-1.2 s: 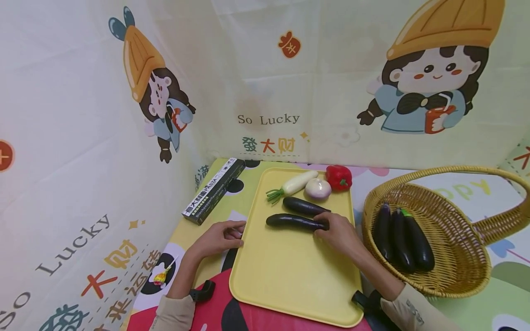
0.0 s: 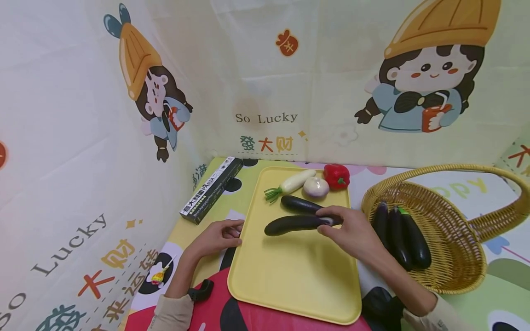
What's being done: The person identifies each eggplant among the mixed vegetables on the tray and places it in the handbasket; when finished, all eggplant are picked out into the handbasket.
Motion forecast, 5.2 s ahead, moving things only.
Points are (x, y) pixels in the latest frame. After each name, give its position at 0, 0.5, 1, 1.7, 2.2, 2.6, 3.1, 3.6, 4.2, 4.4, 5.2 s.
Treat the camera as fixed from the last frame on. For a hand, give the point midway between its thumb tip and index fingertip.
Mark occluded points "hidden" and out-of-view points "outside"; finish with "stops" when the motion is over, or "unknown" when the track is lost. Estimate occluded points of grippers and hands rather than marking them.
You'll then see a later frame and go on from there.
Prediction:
long slender purple eggplant: (298, 222) (321, 237) (357, 246) (394, 229) (399, 224) (401, 224) (397, 228) (395, 232) stops
right hand: (319, 223) (346, 232) (382, 233) (412, 211) (409, 202) (408, 204) (403, 207) (399, 208) (393, 207) (392, 207) (393, 221)

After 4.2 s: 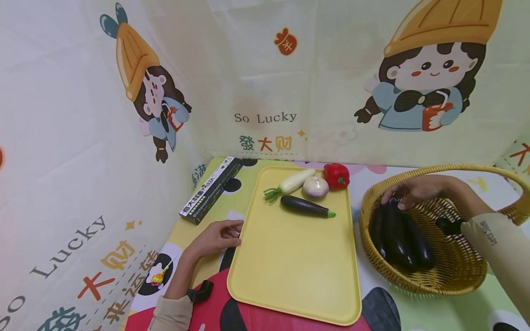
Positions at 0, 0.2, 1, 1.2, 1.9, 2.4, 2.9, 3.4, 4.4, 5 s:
right hand: (393, 207) (393, 207) (394, 222) (391, 239) (324, 222) (317, 215) (319, 209) (321, 209) (321, 211) (317, 214)

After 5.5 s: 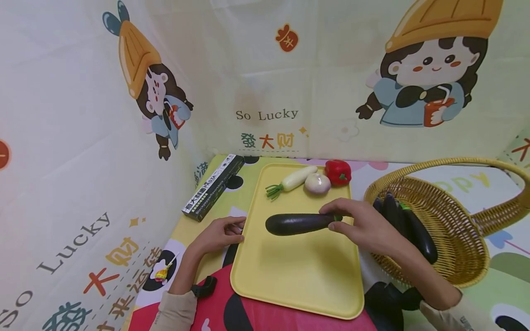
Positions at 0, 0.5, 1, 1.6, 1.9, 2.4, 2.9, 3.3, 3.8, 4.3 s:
dark eggplant with green stem: (299, 223) (336, 246) (383, 241) (395, 222) (396, 220) (391, 217) (387, 212) (384, 213) (383, 215) (383, 218)
right hand: (326, 223) (366, 231) (404, 222) (409, 204) (408, 201) (400, 199) (396, 195) (391, 195) (388, 198) (386, 200)

